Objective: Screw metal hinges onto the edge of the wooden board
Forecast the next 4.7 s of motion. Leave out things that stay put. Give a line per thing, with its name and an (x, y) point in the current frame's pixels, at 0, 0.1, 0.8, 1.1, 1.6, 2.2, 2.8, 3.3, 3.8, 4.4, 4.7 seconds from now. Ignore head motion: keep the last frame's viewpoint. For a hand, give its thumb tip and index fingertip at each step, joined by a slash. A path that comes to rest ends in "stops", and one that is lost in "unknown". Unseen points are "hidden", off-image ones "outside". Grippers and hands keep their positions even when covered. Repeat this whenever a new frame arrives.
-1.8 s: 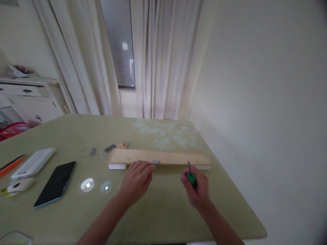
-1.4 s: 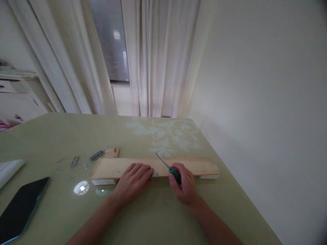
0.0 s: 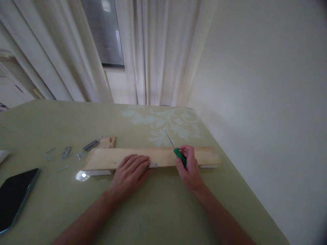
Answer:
green-handled screwdriver: (177, 151) (176, 148) (179, 147) (178, 148) (178, 147) (186, 156) (176, 154) (154, 147) (158, 140) (150, 147) (150, 146)
left hand: (151, 170)/(152, 163) (149, 167)/(150, 162) (147, 168)/(152, 160) (148, 168)/(154, 157) (149, 168)/(154, 156) (148, 168)/(151, 162) (149, 167)/(152, 163) (149, 167)/(150, 162) stops
right hand: (178, 157)/(178, 149) (178, 156)/(180, 149) (180, 151)/(182, 149) (179, 151)/(181, 149) (179, 151)/(182, 149) (193, 149)/(201, 146) (175, 149)/(181, 136) (149, 139)/(143, 131) (159, 129)/(155, 123) (147, 137)/(143, 130) (149, 135)/(145, 128)

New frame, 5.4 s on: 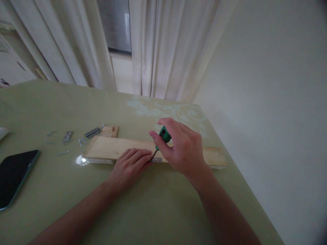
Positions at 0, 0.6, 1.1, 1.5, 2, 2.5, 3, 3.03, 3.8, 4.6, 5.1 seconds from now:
green-handled screwdriver: (160, 142) (159, 143) (160, 141) (177, 144) (129, 143) (156, 166) (190, 164) (189, 164) (191, 169) (184, 163) (177, 165)
left hand: (151, 161)/(153, 157) (151, 161)/(153, 157) (151, 162)/(153, 157) (145, 163)/(146, 149) (124, 151)/(128, 156) (143, 164)/(146, 170) (148, 157)/(151, 156) (148, 157)/(151, 156) (150, 164)/(155, 164) stops
right hand: (151, 133)/(157, 131) (151, 134)/(156, 134) (154, 131)/(157, 128) (177, 131)/(180, 126) (160, 162)/(162, 144) (156, 179)/(160, 166) (201, 161)/(197, 161) (200, 162)/(196, 161) (200, 161)/(196, 165) (185, 150)/(189, 158) (173, 147)/(182, 157)

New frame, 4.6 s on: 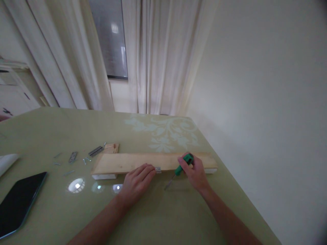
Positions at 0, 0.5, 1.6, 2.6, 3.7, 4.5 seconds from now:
green-handled screwdriver: (179, 170) (174, 173) (176, 169) (158, 149) stops
left hand: (152, 175)/(156, 173) (151, 174)/(155, 174) (152, 173)/(152, 169) (150, 172)/(149, 169) stops
right hand: (178, 158)/(183, 165) (168, 157)/(177, 166) (174, 154)/(178, 158) (151, 144)/(157, 140) (149, 151)/(153, 143) (146, 148)/(153, 138)

